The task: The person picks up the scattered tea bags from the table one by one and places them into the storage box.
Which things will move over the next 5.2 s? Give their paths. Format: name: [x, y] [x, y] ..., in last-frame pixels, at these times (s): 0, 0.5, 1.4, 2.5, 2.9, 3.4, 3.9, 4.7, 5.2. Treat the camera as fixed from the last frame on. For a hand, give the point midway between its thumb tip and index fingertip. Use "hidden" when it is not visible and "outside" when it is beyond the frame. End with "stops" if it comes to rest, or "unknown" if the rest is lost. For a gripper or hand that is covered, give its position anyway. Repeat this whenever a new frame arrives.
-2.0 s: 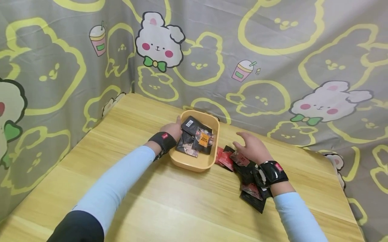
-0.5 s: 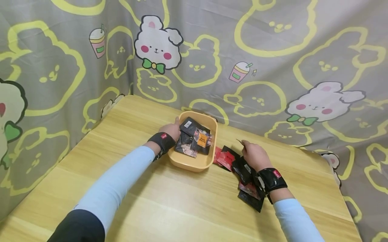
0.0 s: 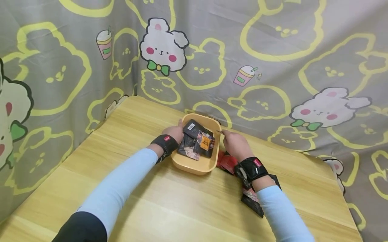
black tea bag with pink print: [220, 132] [190, 137] [188, 145] stops
black tea bag: hidden hidden [245, 172] [241, 164] [228, 150] [207, 148] [196, 158] stops
black tea bag: hidden [271, 177] [271, 177] [271, 177] [271, 177] [271, 177] [271, 177] [264, 173] [264, 174]
right hand: [228, 135] [198, 136] [246, 161] [247, 161] [233, 154] [215, 152] [199, 156] [264, 168] [268, 174]

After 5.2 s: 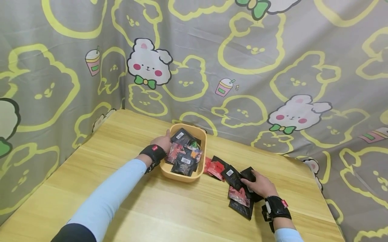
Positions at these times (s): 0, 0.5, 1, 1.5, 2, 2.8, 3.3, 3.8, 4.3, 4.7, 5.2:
black tea bag: [248, 175] [247, 173] [234, 160] [215, 149] [195, 145] [182, 162] stops
black tea bag: [255, 188] [255, 188] [255, 188] [255, 188] [255, 188] [255, 188] [249, 184] [251, 186] [254, 179] [236, 164] [206, 149]
right hand: [252, 176] [256, 174] [241, 162] [221, 151] [203, 148] [208, 157] [251, 179] [257, 188] [262, 183] [244, 167] [214, 151]

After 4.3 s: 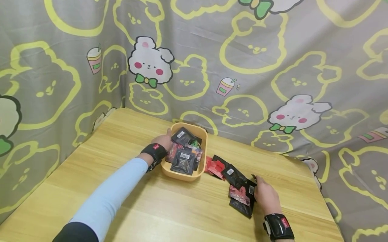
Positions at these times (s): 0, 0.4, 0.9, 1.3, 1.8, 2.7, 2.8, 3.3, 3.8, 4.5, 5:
black tea bag: [255, 178] [237, 163] [207, 148] [193, 145] [176, 159] [181, 165] stops
black tea bag: hidden hidden [258, 193] [258, 193] [258, 193] [258, 193] [258, 193] [258, 193] [258, 193] [254, 192] [251, 172]
right hand: [262, 182] [244, 166] [215, 150] [197, 148] [178, 157] [200, 156] [204, 157] [233, 166] [256, 182] [258, 196] [258, 177]

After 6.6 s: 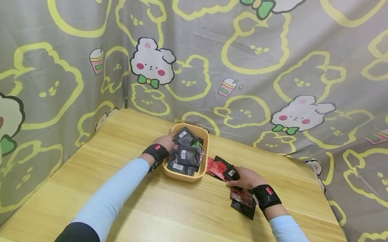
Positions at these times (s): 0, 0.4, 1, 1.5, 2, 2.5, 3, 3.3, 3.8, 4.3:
black tea bag: [232, 174] [233, 173] [226, 155] [200, 145] [180, 151] [183, 150] stops
red and black tea bag: [219, 169] [219, 169] [219, 169] [219, 169] [219, 169] [219, 169] [219, 168] [218, 168] [219, 168] [220, 160]
right hand: [234, 176] [237, 180] [236, 162] [210, 149] [196, 150] [218, 161] [222, 168] [221, 171] [223, 171] [230, 165]

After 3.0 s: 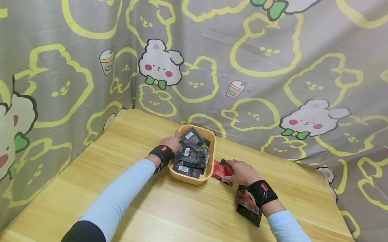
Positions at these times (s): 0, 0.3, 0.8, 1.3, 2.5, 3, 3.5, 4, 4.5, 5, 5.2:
red and black tea bag: [225, 172] [224, 172] [225, 171] [226, 164] [203, 146] [199, 153] stops
red and black tea bag: [216, 168] [216, 168] [216, 168] [216, 168] [216, 168] [216, 168] [219, 171] [218, 164] [227, 156] [219, 147] [212, 146]
right hand: [228, 171] [227, 174] [229, 174] [236, 169] [212, 146] [222, 155] [222, 175] [226, 173] [238, 163] [231, 155] [223, 150]

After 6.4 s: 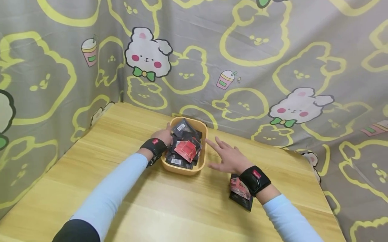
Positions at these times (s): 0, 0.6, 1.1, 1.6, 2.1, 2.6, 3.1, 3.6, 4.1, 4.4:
black tea bag with pink print: [239, 187] [239, 187] [239, 187] [239, 180] [239, 167] [220, 148] [192, 138] [182, 156] stops
right hand: [211, 153] [236, 173] [241, 186] [246, 188] [249, 175] [230, 154] [199, 144] [210, 158] [228, 175] [240, 189]

